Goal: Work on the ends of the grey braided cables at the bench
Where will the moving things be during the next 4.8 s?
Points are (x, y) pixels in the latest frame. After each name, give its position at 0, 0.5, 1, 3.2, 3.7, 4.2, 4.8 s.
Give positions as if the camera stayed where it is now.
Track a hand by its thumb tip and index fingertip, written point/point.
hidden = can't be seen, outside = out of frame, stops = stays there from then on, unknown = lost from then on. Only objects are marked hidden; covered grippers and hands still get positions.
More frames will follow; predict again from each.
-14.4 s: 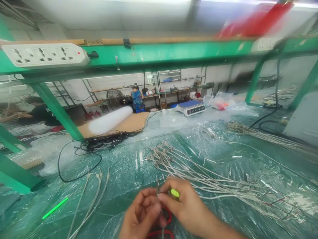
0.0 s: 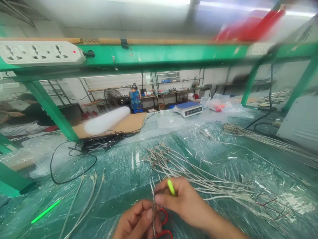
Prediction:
grey braided cable: (154, 212) (154, 213) (152, 208) hidden (152, 206) (144, 199) (136, 199)
yellow-green handled pick tool: (171, 188) (170, 190) (169, 192) (203, 149) (170, 184) (166, 189) (158, 208)
red-handled scissors: (159, 227) (159, 227) (159, 227) (159, 227) (159, 227) (159, 227) outside
right hand: (155, 199)/(153, 198) (155, 202)/(160, 204) (155, 202)/(160, 206) (193, 146)/(190, 148) (160, 188)/(165, 196) (167, 195)/(168, 199) (164, 233)/(161, 230)

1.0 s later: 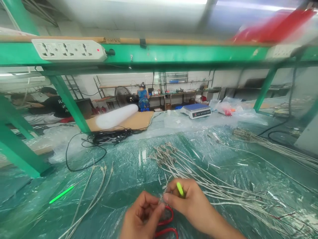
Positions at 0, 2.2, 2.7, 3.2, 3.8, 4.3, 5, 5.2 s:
grey braided cable: (161, 202) hidden (162, 201) (153, 194) (145, 193) (144, 190) (150, 194) (150, 194)
yellow-green handled pick tool: (180, 189) (213, 151) (181, 182) (173, 187) (165, 204) (165, 204) hidden hidden
red-handled scissors: (163, 225) (163, 225) (163, 225) (163, 225) (156, 235) (165, 196) (163, 198) (163, 198)
right hand: (164, 197)/(169, 202) (202, 147)/(199, 150) (170, 184)/(174, 193) (174, 193)/(175, 197) (168, 229)/(166, 227) (168, 199)/(172, 200) (168, 197)/(170, 196) (168, 197)/(170, 196)

